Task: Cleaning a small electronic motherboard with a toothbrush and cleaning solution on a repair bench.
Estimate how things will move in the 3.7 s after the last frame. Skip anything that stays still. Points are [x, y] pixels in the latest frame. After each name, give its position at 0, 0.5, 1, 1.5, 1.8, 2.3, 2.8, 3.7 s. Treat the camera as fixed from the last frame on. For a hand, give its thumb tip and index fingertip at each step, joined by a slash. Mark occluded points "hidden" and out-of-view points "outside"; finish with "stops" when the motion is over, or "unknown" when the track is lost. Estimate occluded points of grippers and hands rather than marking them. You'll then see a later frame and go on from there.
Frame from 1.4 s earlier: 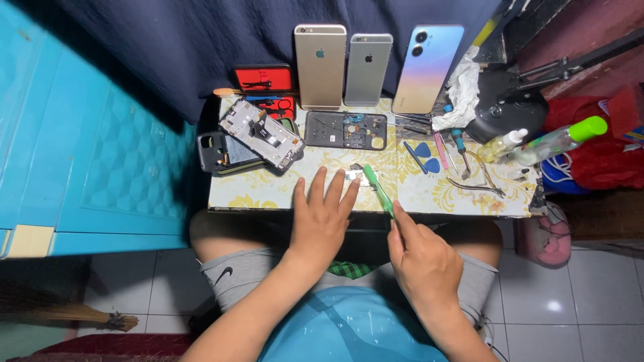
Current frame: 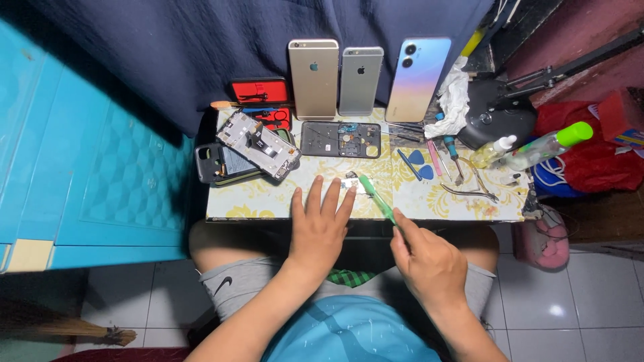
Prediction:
green toothbrush: [378, 201] [387, 199] [376, 208] [397, 195] [378, 208] [388, 204] [384, 201] [369, 211]
small phone motherboard: [353, 184] [353, 184] [353, 184] [363, 183] stops
left hand: [346, 228]/[353, 187] [345, 229]/[354, 188] [347, 229]/[354, 187] [365, 234]/[360, 201] [366, 225]/[357, 186] [364, 228]/[358, 187] [355, 231]/[358, 182] [355, 229]/[353, 185]
right hand: [399, 232]/[397, 213] [405, 232]/[405, 213] [400, 241]/[395, 223] [415, 227]/[414, 211] [398, 239]/[395, 226] [409, 236]/[408, 224] [406, 230]/[402, 213] [397, 237]/[390, 222]

